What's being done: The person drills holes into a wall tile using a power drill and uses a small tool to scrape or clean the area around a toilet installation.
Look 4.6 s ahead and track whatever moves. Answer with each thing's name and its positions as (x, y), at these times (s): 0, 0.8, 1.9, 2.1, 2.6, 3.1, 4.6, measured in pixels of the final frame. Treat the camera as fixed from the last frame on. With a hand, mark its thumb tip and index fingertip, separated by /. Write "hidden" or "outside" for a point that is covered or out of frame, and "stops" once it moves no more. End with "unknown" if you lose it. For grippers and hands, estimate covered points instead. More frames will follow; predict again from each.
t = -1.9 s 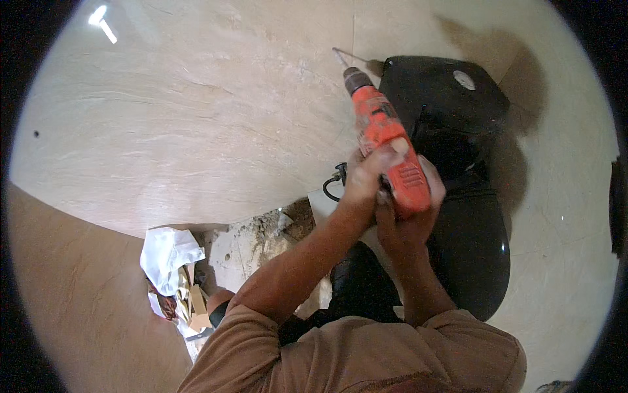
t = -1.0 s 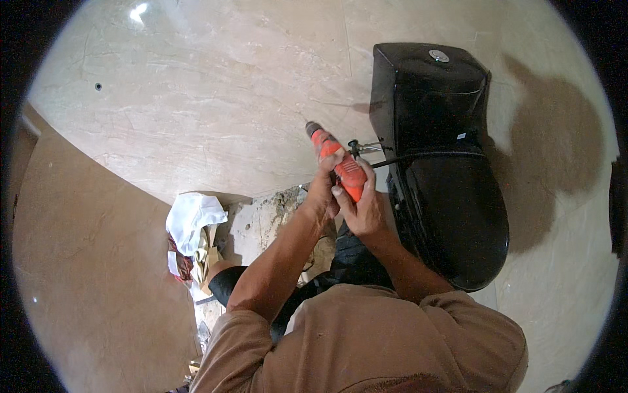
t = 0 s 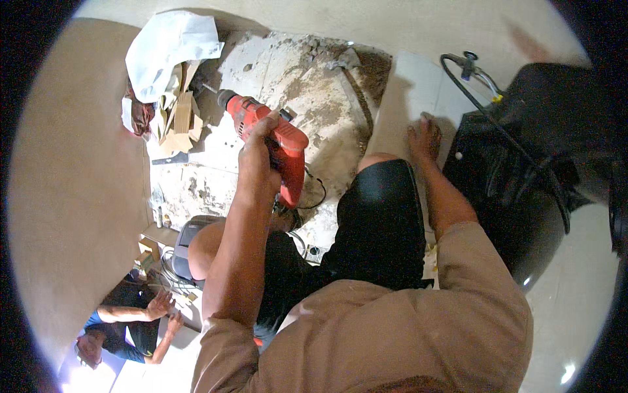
red power drill: (263, 128) (261, 91) (248, 114) (244, 124) stops
small black plastic holder: (286, 115) (286, 115) (286, 115) (286, 115) (286, 115) (286, 115) (564, 230)
left hand: (273, 117)/(275, 116) (273, 102)/(263, 110) (265, 119)/(240, 120) (277, 114)/(268, 100) (276, 115)/(276, 111) (257, 69)/(256, 71) (203, 135)/(199, 130)
right hand: (411, 127)/(422, 114) (414, 141)/(421, 125) (430, 167)/(438, 155) (430, 165)/(438, 153) (425, 159)/(434, 149) (380, 67)/(378, 51) (562, 228)/(570, 225)

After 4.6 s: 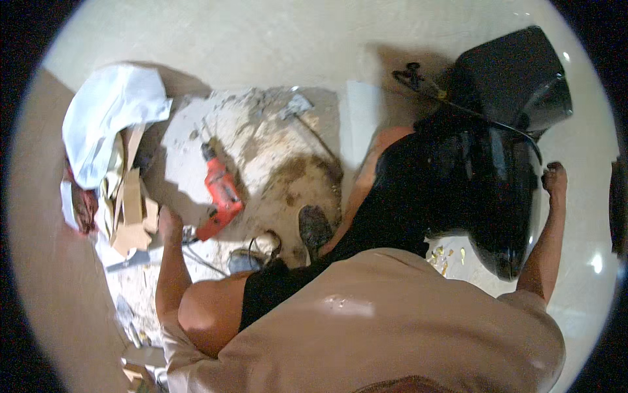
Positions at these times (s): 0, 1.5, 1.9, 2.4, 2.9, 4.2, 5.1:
hatchet with wooden handle: (297, 111) (319, 60) (321, 58) (351, 54) (522, 54) (532, 37) (524, 18)
small black plastic holder: (553, 167) (564, 187) stops
right hand: (547, 170)/(552, 164) (319, 110)/(318, 94) (314, 105)/(318, 92) (332, 102)/(349, 83) (504, 50)/(503, 44) (521, 28)/(525, 33) (510, 20)/(514, 25)

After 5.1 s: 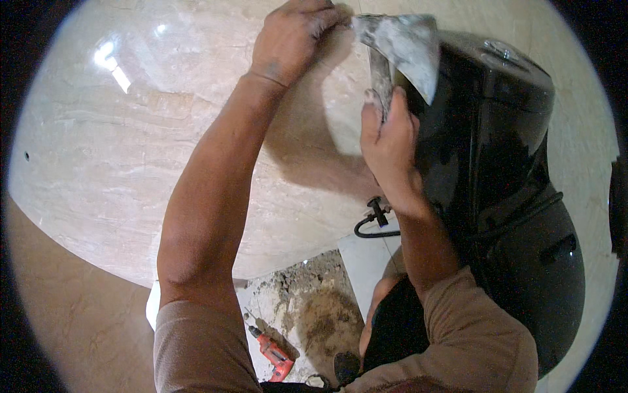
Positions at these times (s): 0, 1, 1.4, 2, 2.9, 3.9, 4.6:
hatchet with wooden handle: (391, 53) (379, 47) (384, 49) (322, 258) (305, 250) hidden (332, 265)
small wall plug: (348, 22) (343, 19) (346, 22) (337, 20) (323, 17) hidden hidden
left hand: (334, 24)/(348, 10) (331, 23)/(345, 8) (333, 25)/(348, 10) (324, 9)/outside (375, 91)/(362, 64) (323, 298)/(317, 295) (287, 367)/(283, 361)
right hand: (370, 100)/(381, 95) (362, 95)/(373, 92) (361, 95)/(371, 91) (321, 276)/(326, 261) (310, 274)/(317, 265) (326, 275)/(328, 269) (332, 284)/(334, 286)

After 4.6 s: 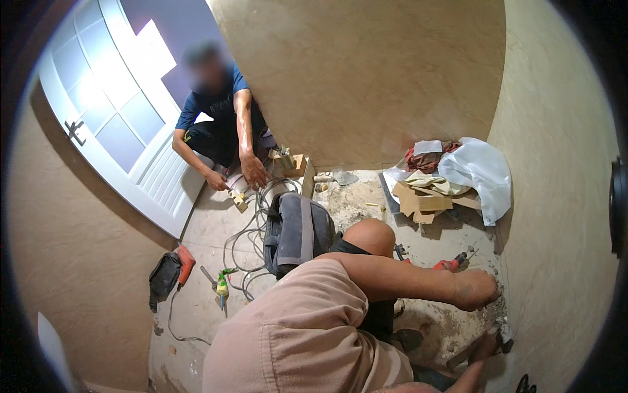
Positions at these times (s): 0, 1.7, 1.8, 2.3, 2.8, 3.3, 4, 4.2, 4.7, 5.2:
hatchet with wooden handle: (501, 336) (496, 349) stops
left hand: (473, 303)/(479, 300) (471, 282)/(475, 282) (469, 275)/(475, 277) (470, 279)/(476, 281) (467, 280)/(473, 282) (473, 298)/(478, 299) (475, 280)/(479, 279) (476, 284)/(480, 281) stops
right hand: (484, 332)/(481, 333) (468, 329)/(467, 333) (464, 327)/(462, 333) (458, 332)/(459, 336) (457, 334)/(460, 337) (469, 337)/(469, 341) unknown

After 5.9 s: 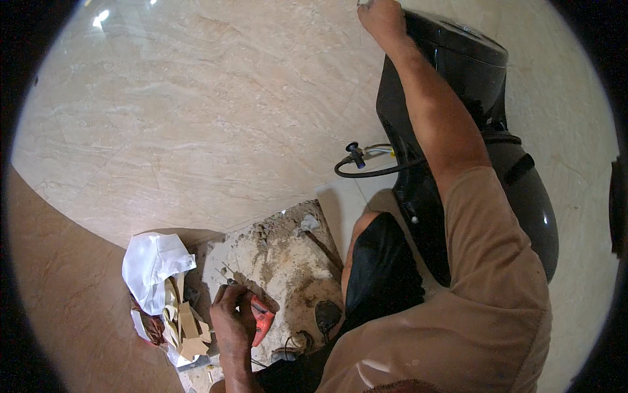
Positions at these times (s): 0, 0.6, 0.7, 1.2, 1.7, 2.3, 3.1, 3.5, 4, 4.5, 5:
left hand: (246, 296)/(246, 290) (242, 296)/(244, 289) (231, 296)/(232, 290) (218, 315)/(213, 311) (209, 322)/(203, 319) (243, 288)/(237, 287) (256, 313)/(253, 309) (263, 314)/(260, 308) (264, 315)/(263, 308) (266, 315)/(264, 307) (272, 314)/(269, 307)
right hand: (366, 5)/(372, 7) (373, 6)/(376, 8) (362, 15)/(370, 18) (306, 258)/(310, 251) (349, 237)/(343, 229) (354, 239)/(352, 230) (343, 266)/(345, 260) (342, 266)/(345, 261) (342, 267)/(346, 260) (344, 267)/(346, 260) (343, 265)/(351, 262)

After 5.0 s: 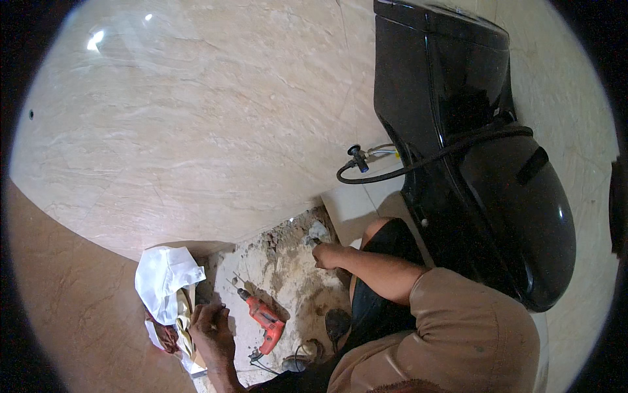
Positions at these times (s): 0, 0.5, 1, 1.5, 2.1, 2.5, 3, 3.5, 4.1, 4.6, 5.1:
left hand: (224, 316)/(220, 310) (225, 317)/(222, 311) (225, 316)/(222, 311) (228, 316)/(224, 311) (241, 312)/(238, 306) (253, 303)/(247, 298) (250, 296)/(247, 285) (240, 319)/(235, 319) (233, 312)/(229, 309) (182, 333)/(183, 332) (176, 345)/(174, 344)
right hand: (318, 266)/(326, 262) (318, 267)/(325, 262) (319, 268)/(327, 265) (319, 267)/(324, 263) (324, 256)/(320, 250) (339, 244)/(338, 238) (337, 237)/(334, 232) (316, 266)/(323, 260) (313, 260)/(318, 257) (323, 261)/(327, 258) (327, 259)/(331, 256)

